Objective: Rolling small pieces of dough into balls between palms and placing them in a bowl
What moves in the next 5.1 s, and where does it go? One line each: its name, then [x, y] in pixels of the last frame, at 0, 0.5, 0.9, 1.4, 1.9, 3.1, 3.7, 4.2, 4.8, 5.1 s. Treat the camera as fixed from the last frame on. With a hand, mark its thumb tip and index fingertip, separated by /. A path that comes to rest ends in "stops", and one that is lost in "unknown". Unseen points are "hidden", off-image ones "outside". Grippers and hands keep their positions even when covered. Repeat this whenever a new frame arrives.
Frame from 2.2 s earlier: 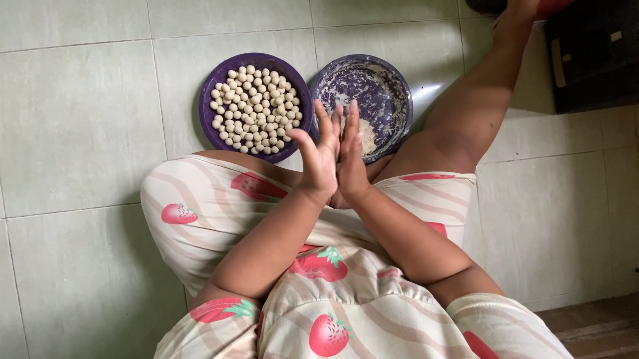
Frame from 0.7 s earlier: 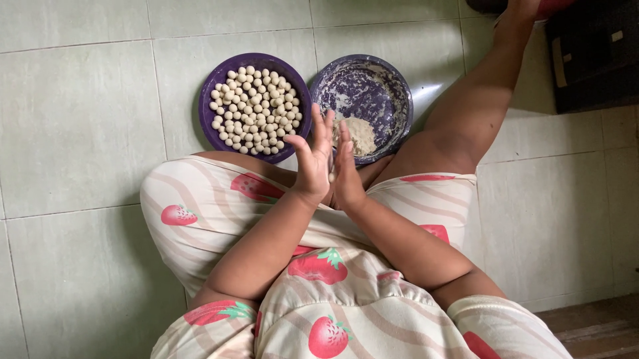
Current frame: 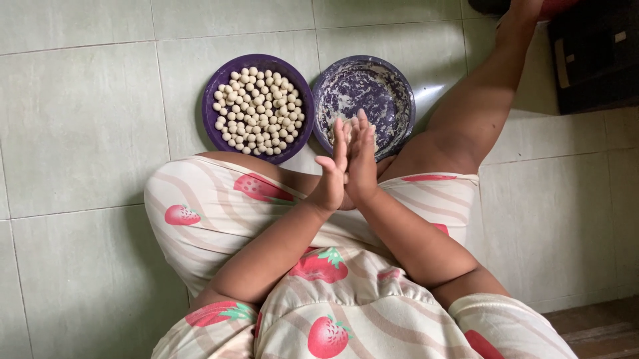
small pale dough ball: [345, 178] [332, 163] [343, 161] [343, 162] [334, 159] hidden hidden [338, 132] [342, 148] [347, 145]
left hand: [303, 148]/[322, 122] [291, 139]/[311, 116] [298, 149]/[317, 127] [299, 148]/[318, 129] [297, 145]/[315, 129] [291, 142]/[325, 121] [302, 160]/[328, 120] [298, 172]/[333, 117] [312, 193]/[337, 133] [315, 190]/[340, 135]
right hand: [371, 133]/[362, 110] [356, 139]/[325, 128] [365, 137]/[343, 117] [359, 141]/[346, 124] [345, 141]/[330, 137] [336, 149]/[327, 127] [354, 162]/[336, 128] [362, 179]/[343, 138] [369, 174]/[351, 139] [367, 171]/[350, 137]

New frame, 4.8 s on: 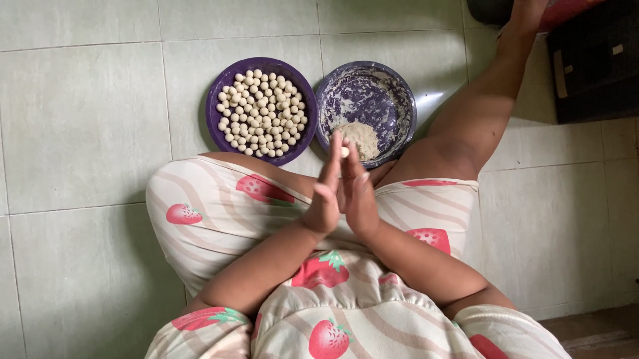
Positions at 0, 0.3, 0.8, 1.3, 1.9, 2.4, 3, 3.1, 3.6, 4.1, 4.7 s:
small pale dough ball: [344, 152] [350, 148] [337, 146] [347, 147] [332, 148] hidden hidden hidden hidden [331, 178] [301, 148]
left hand: [314, 195]/[340, 136] [317, 192]/[342, 138] [302, 181]/[332, 132] [292, 178]/[325, 130] [285, 173]/[328, 129] [334, 164]/[346, 139] [334, 164]/[333, 134] [338, 167]/[336, 135] [333, 162]/[331, 129] [327, 154]/[323, 130] [342, 165]/[339, 139]
right hand: [370, 178]/[353, 142] [369, 174]/[352, 140] [351, 190]/[342, 147] [363, 173]/[351, 133] [349, 203]/[333, 155] [365, 166]/[356, 127] [353, 154]/[344, 126] [358, 149]/[352, 124] [346, 166]/[343, 137] [346, 170]/[339, 148] [358, 150]/[339, 149]

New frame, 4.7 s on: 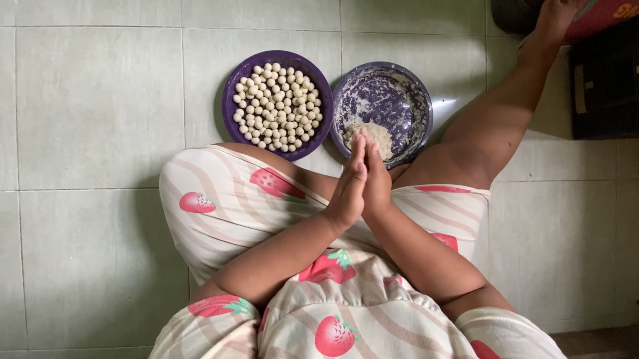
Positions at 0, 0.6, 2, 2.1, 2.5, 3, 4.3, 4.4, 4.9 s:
small pale dough ball: [317, 143] [292, 117] hidden hidden hidden hidden hidden hidden hidden
left hand: [358, 164]/[357, 137] [304, 146]/[300, 141] [357, 169]/[360, 148] [356, 165]/[364, 143] [356, 167]/[364, 144] [355, 169]/[364, 145] [309, 116]/[359, 111] [307, 113]/[361, 108] [338, 125]/[357, 105]
right hand: [373, 150]/[353, 147] [302, 105]/[298, 111] [373, 150]/[376, 149] [375, 148]/[378, 146] [375, 154]/[378, 149] [386, 150]/[385, 150] [348, 161]/[346, 158] [357, 152]/[356, 152] [374, 148]/[367, 116]

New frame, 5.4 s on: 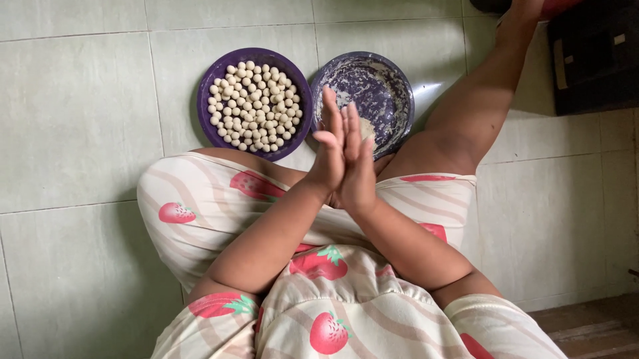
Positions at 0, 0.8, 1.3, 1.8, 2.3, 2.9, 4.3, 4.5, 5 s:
left hand: [316, 125]/[334, 97] [320, 151]/[336, 114] [314, 162]/[330, 119] [300, 155]/[324, 113] [298, 155]/[319, 114] [309, 157]/[335, 129] [309, 173]/[331, 124] [318, 172]/[333, 129] [319, 179]/[338, 132]
right hand: [370, 138]/[353, 106] [382, 130]/[369, 96] [369, 144]/[361, 113] [365, 151]/[353, 119] [353, 156]/[344, 130] [356, 142]/[348, 119] unknown

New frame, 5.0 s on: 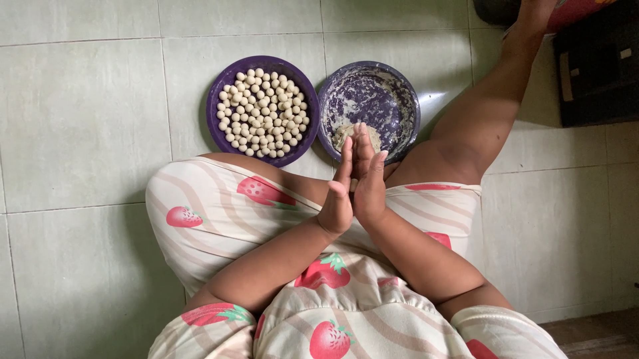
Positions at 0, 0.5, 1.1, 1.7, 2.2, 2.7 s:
left hand: [326, 186]/[345, 140] [316, 188]/[342, 138] [316, 172]/[336, 130] [331, 177]/[342, 139] [316, 169]/[330, 134] [313, 169]/[331, 130]

